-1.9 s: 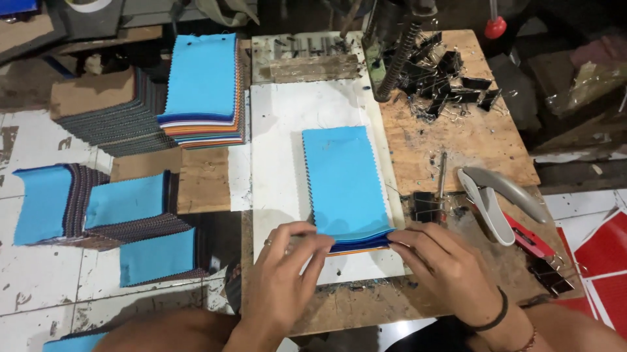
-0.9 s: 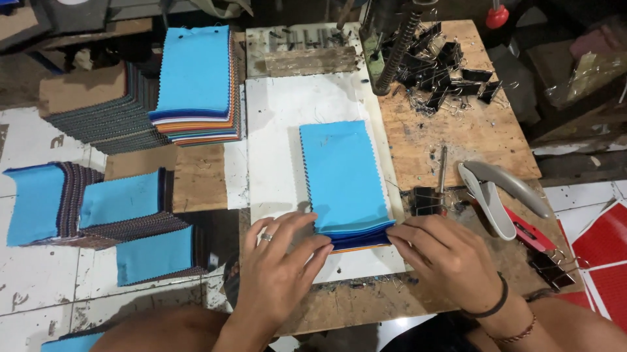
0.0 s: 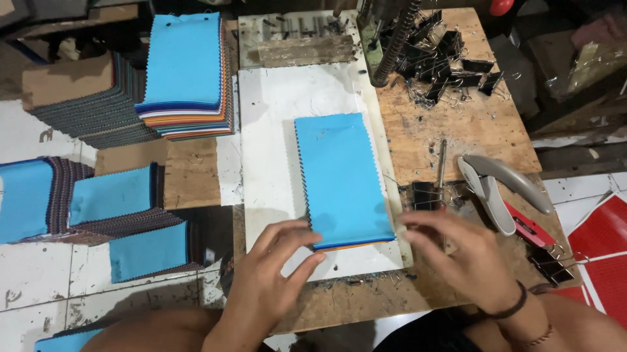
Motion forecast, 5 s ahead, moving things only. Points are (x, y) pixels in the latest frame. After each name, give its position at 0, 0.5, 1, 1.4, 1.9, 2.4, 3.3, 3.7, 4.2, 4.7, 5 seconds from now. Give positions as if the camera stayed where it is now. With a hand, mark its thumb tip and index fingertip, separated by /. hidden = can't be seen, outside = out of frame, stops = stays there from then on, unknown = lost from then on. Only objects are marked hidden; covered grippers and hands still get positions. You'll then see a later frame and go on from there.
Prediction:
left hand: (319, 256)/(321, 239) (316, 255)/(319, 247) (319, 259)/(318, 248) (325, 262)/(320, 245) (329, 262)/(318, 256) (332, 255)/(308, 228) (373, 120)/(328, 116) (372, 143)/(352, 112) (367, 148)/(355, 107) (365, 146)/(355, 109) (364, 145)/(361, 118)
right hand: (407, 244)/(403, 220) (389, 253)/(391, 242) (385, 252)/(388, 236) (376, 253)/(389, 235) (371, 252)/(380, 233) (370, 250)/(379, 231) (368, 252)/(381, 235) (371, 252)/(381, 236) (373, 253)/(382, 238) (377, 252)/(385, 240) (377, 254)/(387, 242)

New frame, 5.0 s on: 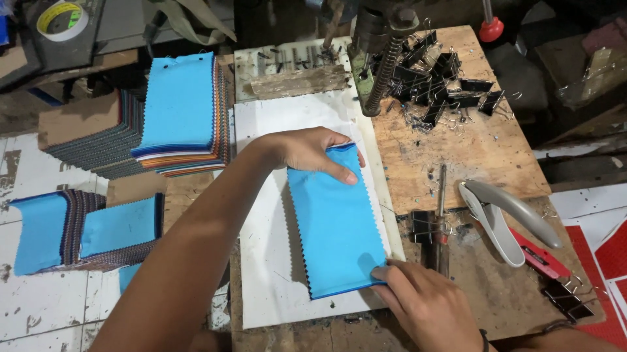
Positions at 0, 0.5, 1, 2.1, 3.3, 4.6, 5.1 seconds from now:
left hand: (355, 182)/(355, 148) (341, 157)/(343, 148) (330, 252)/(322, 206) (325, 301)/(319, 274) (302, 212)/(276, 176) (305, 211)/(281, 176) (300, 218)/(282, 184)
right hand: (375, 291)/(386, 278) (372, 288)/(379, 273) (372, 288)/(379, 274) (375, 302)/(382, 275) (357, 171)/(360, 159) (357, 168)/(366, 173) (361, 196)/(372, 182)

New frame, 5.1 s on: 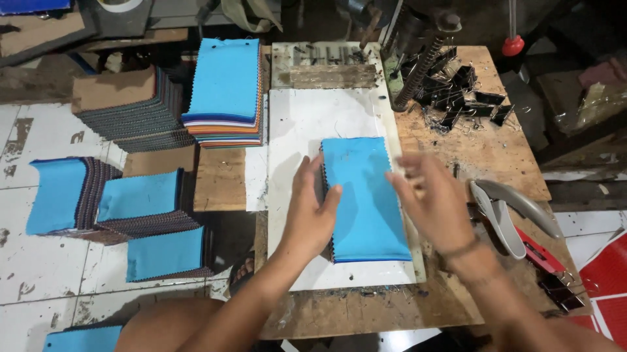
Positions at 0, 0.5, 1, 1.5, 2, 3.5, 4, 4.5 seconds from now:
left hand: (336, 187)/(318, 158) (332, 265)/(342, 253) (333, 277)/(340, 267) (334, 276)/(338, 267) (333, 274)/(342, 262) (334, 276)/(337, 243) (326, 262)/(333, 257) (341, 258)/(341, 270)
right hand: (388, 176)/(398, 165) (378, 266)/(374, 250) (380, 260)/(377, 245) (382, 257)/(376, 242) (382, 255)/(377, 237) (368, 263)/(365, 246) (372, 259)/(369, 242) (370, 250)/(369, 218)

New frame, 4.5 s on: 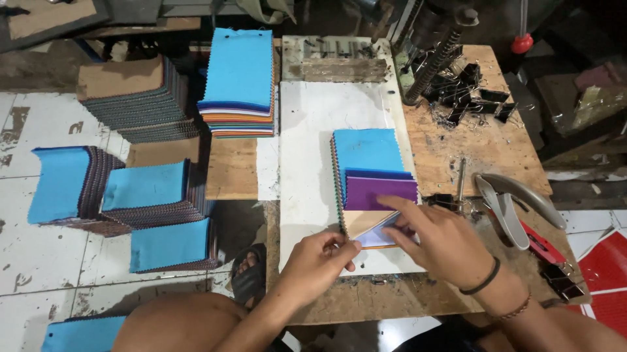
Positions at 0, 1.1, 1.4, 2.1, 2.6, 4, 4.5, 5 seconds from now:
black binder clip: (442, 201) (446, 207) (447, 222) (363, 263) (365, 260) (360, 258) (390, 243) (388, 241)
right hand: (385, 235)/(385, 204) (467, 207)/(466, 219) (481, 223)/(476, 236) (362, 293)/(364, 297) (360, 282)/(344, 291) (364, 278)/(369, 303) (390, 264)/(385, 289) (386, 260)/(379, 285)

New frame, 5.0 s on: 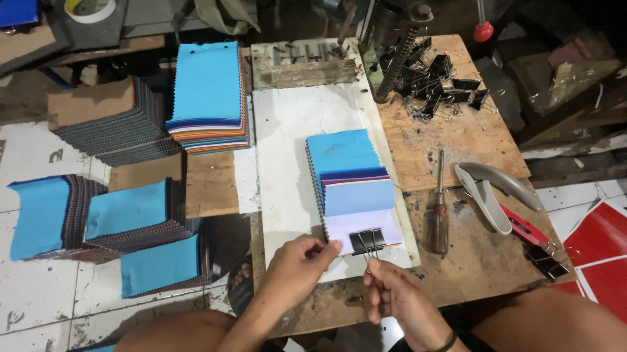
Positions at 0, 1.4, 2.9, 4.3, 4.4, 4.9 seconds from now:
blue-topped fabric swatch stack: (353, 192) (360, 188) (352, 210) (355, 216) (355, 215) (362, 219)
black binder clip: (367, 242) (374, 253) hidden hidden hidden hidden
gray plier stapler: (492, 193) (492, 193) (357, 171) (360, 175) (355, 172) (396, 179)
left hand: (341, 241)/(333, 264) (337, 202)/(335, 185) (325, 165)/(313, 172) (323, 163)/(323, 162) (323, 161)/(321, 159) (360, 160)/(378, 165)
right hand: (371, 259)/(366, 285) (434, 209)/(421, 192) (349, 173)/(353, 171) (357, 180)/(359, 166) (355, 179)/(355, 162) (399, 183)/(395, 159)

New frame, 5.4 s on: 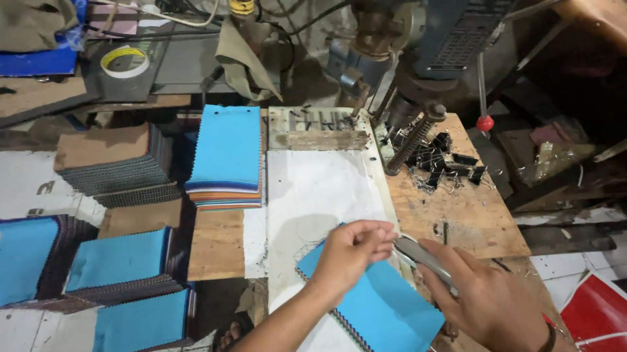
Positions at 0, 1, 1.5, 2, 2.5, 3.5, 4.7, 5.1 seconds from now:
blue-topped fabric swatch stack: (377, 301) (372, 293) (367, 292) (367, 293) (367, 294) (359, 292) (356, 294) (359, 297)
gray plier stapler: (426, 262) (366, 245) (359, 240) (362, 244) (364, 246) (366, 253) stops
left hand: (383, 231)/(394, 228) (333, 235)/(329, 247) (333, 236)/(332, 244) (335, 234)/(337, 240) (334, 235)/(334, 236) (333, 236)/(332, 246) (334, 231)/(325, 246) (334, 231)/(327, 245)
right hand: (424, 274)/(420, 241) (364, 251)/(360, 235) (359, 248)/(374, 249) (358, 251)/(361, 245) (366, 254)/(361, 236) (363, 264)/(360, 237) (364, 269)/(355, 235) (362, 265)/(353, 235)

